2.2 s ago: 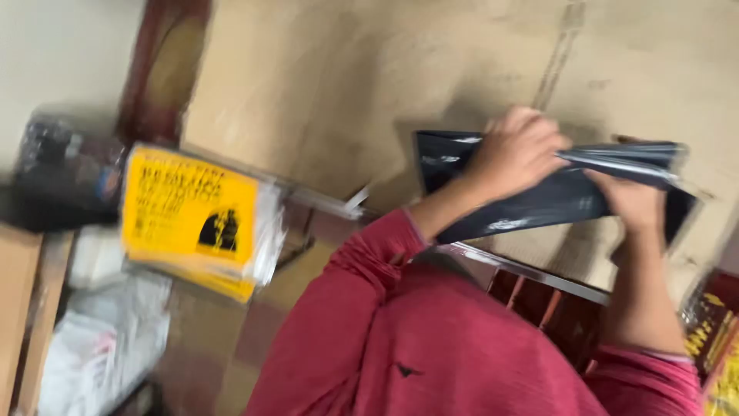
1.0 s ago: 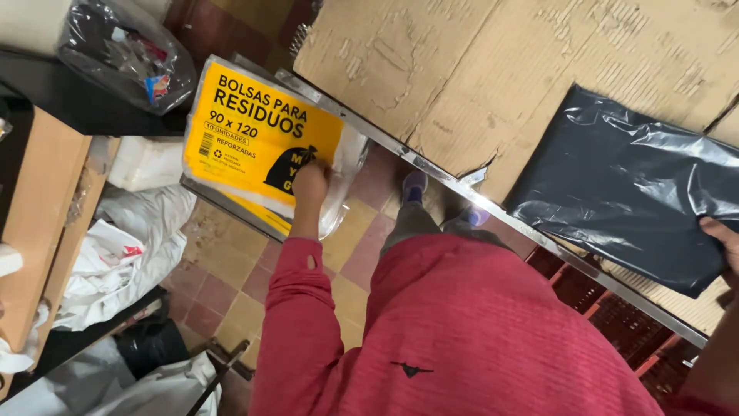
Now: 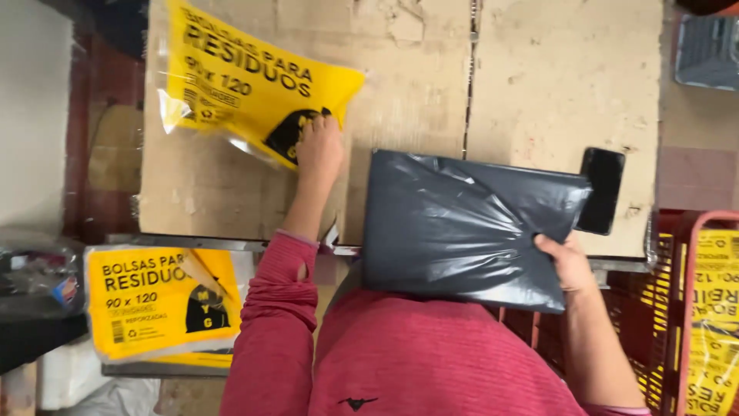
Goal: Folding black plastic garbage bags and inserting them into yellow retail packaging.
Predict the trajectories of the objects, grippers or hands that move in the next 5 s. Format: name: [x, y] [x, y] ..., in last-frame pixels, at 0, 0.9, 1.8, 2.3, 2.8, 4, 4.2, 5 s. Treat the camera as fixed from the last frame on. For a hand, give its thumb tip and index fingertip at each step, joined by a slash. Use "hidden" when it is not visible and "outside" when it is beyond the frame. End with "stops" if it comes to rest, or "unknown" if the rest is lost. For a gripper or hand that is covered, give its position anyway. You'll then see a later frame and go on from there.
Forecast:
folded black garbage bags: [468, 229] [337, 201] [342, 209] [458, 333] [732, 380] hidden hidden hidden
yellow printed packaging sleeve: [254, 83] [255, 58] [304, 112] outside outside hidden hidden hidden
folded black garbage bags: hidden hidden hidden hidden hidden outside outside [394, 98]
left hand: [334, 134]/[330, 129] [266, 162]/[258, 169] [276, 206]/[272, 207] unknown
right hand: [536, 238]/[533, 224] [421, 251]/[414, 247] [398, 162]/[404, 163] [518, 348]/[553, 293] outside [462, 241]/[464, 256] [481, 243]/[479, 256] [557, 267]/[554, 258]

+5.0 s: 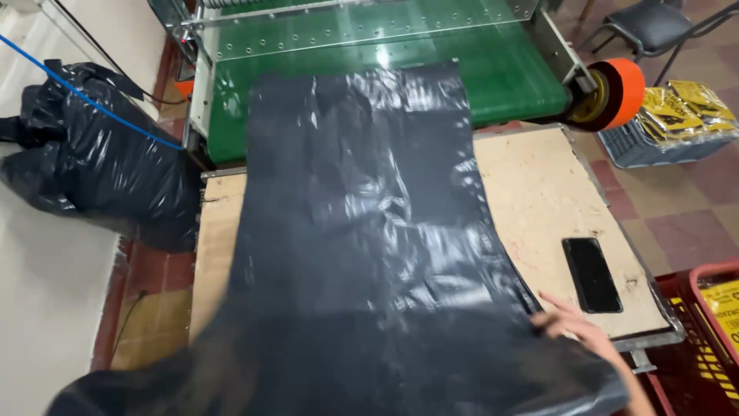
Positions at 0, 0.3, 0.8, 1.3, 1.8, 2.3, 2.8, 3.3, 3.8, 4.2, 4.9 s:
folded black garbage bags: [364, 248] [362, 247] [376, 224] [401, 257] [392, 239] [416, 234] [417, 261] [420, 237] [426, 244] [415, 268] [431, 336]
right hand: [550, 342]/[546, 335] [560, 257]/[557, 264] [531, 288]/[540, 292] [480, 340]/[477, 317] [474, 168]/[490, 153] [510, 188]/[509, 185] [520, 207]/[515, 204] [501, 181]/[503, 176] [484, 284]/[490, 271] [474, 275]/[492, 247] [429, 383]/[419, 387]

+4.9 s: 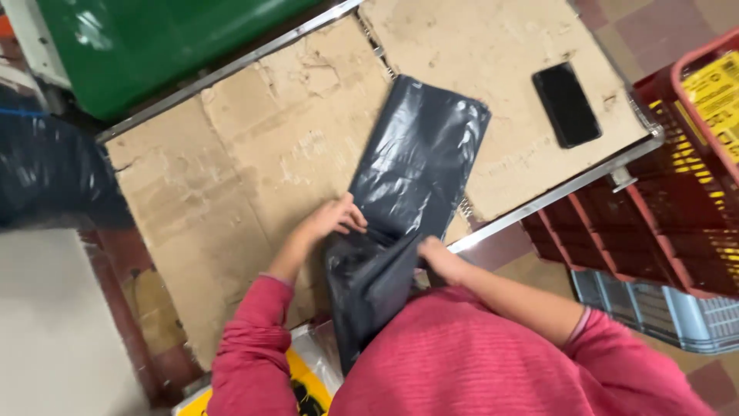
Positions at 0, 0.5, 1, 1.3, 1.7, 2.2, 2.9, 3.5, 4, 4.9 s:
folded black garbage bags: [398, 214] [437, 156] [432, 188] [405, 184] [433, 138] [455, 152] [472, 187] [454, 202] [430, 178] [366, 235]
yellow printed packaging sleeve: [294, 387] [294, 387] [294, 387] [294, 387] outside outside [234, 185] [255, 173] [251, 171] [280, 158]
left hand: [352, 203]/[362, 220] [364, 174]/[355, 178] [399, 139]/[387, 135] [349, 271]/[334, 271] [317, 378]/[304, 383] outside [333, 196]/[324, 189] [333, 206]/[334, 205] [320, 224]/[314, 224] [312, 258]/[305, 243]
right hand: [410, 251]/[403, 256] [459, 211]/[448, 212] [480, 153]/[494, 111] [451, 121]/[447, 112] [449, 102]/[455, 105] [484, 115]/[485, 114] [528, 160]/[522, 151] [500, 165]/[493, 157] [476, 157]/[475, 149] [396, 175]/[396, 171]

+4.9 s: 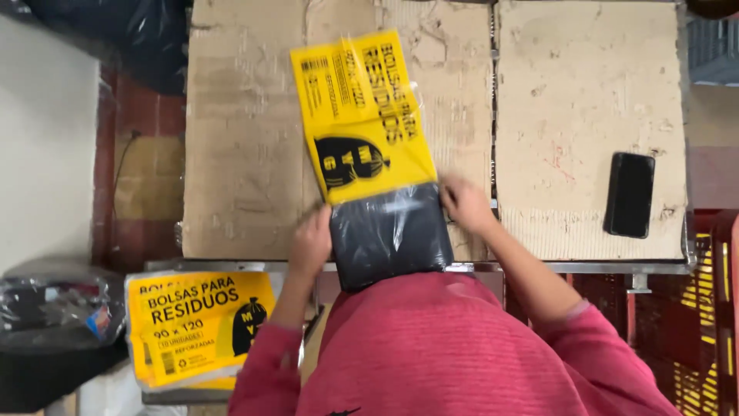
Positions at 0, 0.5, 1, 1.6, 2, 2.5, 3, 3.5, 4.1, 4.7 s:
folded black garbage bags: [387, 231] [466, 274] outside hidden hidden hidden hidden hidden hidden hidden
yellow printed packaging sleeve: [364, 121] [528, 224] outside outside stops
folded black garbage bags: hidden hidden hidden hidden outside outside outside [380, 119] [407, 81] [433, 81]
right hand: [443, 193]/[444, 189] [474, 285]/[497, 227] outside [514, 198]/[522, 200] [446, 185]/[459, 186] [440, 190]/[458, 188] [494, 157]/[506, 150] [560, 253]/[569, 252] [551, 166]/[551, 167] [502, 214]/[518, 184]

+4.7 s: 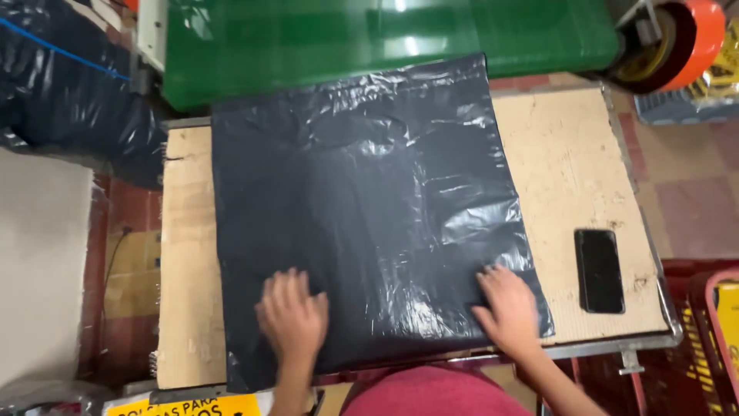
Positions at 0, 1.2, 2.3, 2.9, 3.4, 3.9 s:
folded black garbage bags: [375, 220] [391, 185] [400, 219] [403, 274] [452, 318] [480, 277]
left hand: [311, 302]/[296, 281] [204, 170]/[237, 173] [296, 320]/[298, 303] [302, 371]/[285, 322] [377, 293]/[380, 306] [381, 262]/[366, 264]
right hand: [482, 308]/[489, 275] [502, 151]/[498, 145] [480, 278]/[482, 255] [437, 291]/[445, 257] [406, 358]/[396, 349] [451, 353]/[445, 359]

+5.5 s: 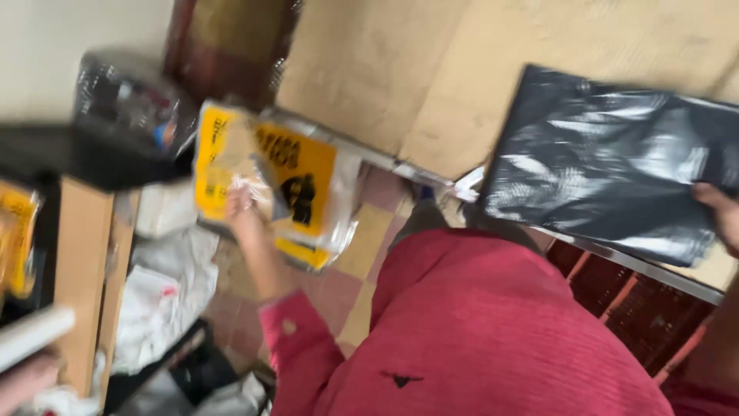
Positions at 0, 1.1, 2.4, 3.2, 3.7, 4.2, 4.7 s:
folded black garbage bags: [612, 162] [598, 218] [510, 152] [487, 163] [618, 265] outside outside
yellow printed packaging sleeve: [248, 173] [450, 11] outside [529, 0] [655, 192] outside outside
left hand: [255, 182]/[258, 178] [496, 103]/[494, 93] [404, 108]/[398, 98] [421, 120]/[417, 120] [503, 201]/[480, 198] [689, 352]/[687, 326] outside
right hand: [686, 190]/[674, 194] [686, 247]/[682, 233] [561, 215]/[557, 219] [581, 134]/[581, 136] outside outside outside

